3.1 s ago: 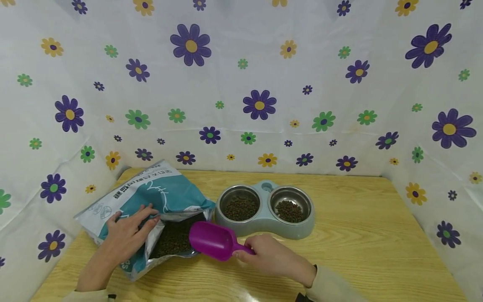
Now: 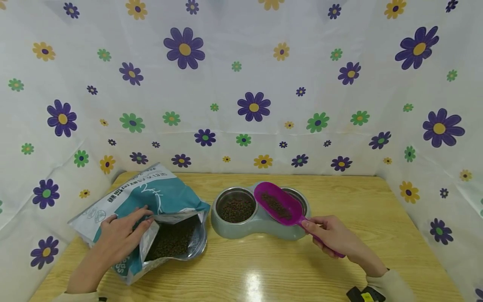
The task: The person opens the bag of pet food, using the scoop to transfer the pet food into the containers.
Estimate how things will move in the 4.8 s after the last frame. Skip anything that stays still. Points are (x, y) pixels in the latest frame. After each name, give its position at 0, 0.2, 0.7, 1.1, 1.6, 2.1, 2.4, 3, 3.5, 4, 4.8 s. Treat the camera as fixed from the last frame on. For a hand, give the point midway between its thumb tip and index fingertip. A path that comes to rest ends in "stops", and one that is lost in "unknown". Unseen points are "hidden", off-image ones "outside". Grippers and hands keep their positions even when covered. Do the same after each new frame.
purple plastic scoop: (286, 209) (299, 206) (306, 204) (307, 204) (306, 205) (307, 204) (306, 205) (307, 202) (250, 233) (215, 242) (199, 240)
right hand: (293, 225) (304, 222) (307, 218) (310, 220) (308, 221) (309, 222) (309, 223) (309, 221) (265, 246) (230, 252) (211, 243)

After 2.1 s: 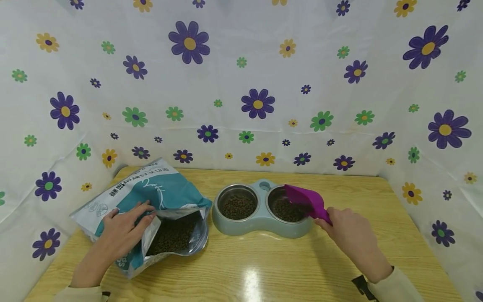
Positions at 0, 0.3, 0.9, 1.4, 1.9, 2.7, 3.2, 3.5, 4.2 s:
purple plastic scoop: (309, 203) (308, 204) (310, 201) (252, 231) (217, 239) (201, 236) (203, 239) (205, 242) (223, 227)
right hand: (311, 221) (311, 221) (311, 220) (267, 244) (231, 249) (212, 240) (218, 241) (222, 245) (242, 236)

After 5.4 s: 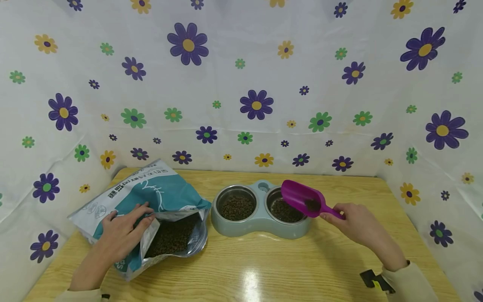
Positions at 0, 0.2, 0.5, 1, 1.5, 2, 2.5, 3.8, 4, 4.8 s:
purple plastic scoop: (308, 201) (309, 201) (308, 202) (308, 201) (302, 205) (260, 226) (227, 235) (198, 238) (200, 239) (214, 231)
right hand: (312, 216) (314, 216) (314, 217) (313, 218) (307, 221) (274, 238) (244, 242) (211, 237) (215, 239) (235, 237)

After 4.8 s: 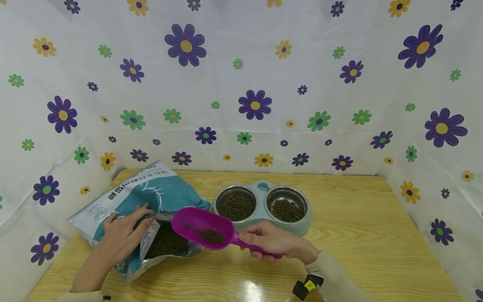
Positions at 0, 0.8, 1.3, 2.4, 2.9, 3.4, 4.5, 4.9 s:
purple plastic scoop: (214, 232) (284, 205) (306, 201) (307, 200) (308, 201) (291, 208) (210, 240) (199, 237)
right hand: (235, 237) (293, 219) (309, 214) (310, 216) (311, 219) (298, 222) (226, 243) (210, 239)

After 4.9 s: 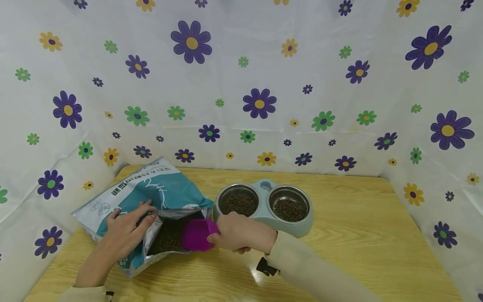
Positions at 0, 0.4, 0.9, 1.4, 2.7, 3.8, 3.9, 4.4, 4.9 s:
purple plastic scoop: (202, 235) (197, 236) (202, 238) (208, 238) (306, 197) (311, 200) (311, 200) (310, 200) (305, 202)
right hand: (213, 236) (208, 235) (220, 240) (228, 241) (311, 213) (315, 215) (315, 216) (313, 217) (307, 218)

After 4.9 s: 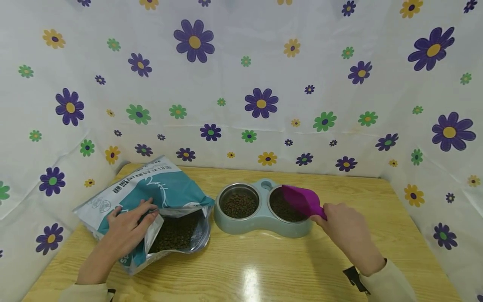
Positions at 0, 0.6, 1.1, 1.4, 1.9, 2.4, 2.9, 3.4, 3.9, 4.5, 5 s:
purple plastic scoop: (306, 202) (296, 203) (243, 232) (225, 237) (212, 234) (200, 234) (200, 237) (211, 236) (219, 221) (259, 201) (299, 198)
right hand: (308, 218) (301, 219) (262, 241) (240, 244) (221, 238) (211, 233) (218, 238) (230, 241) (239, 231) (274, 217) (304, 211)

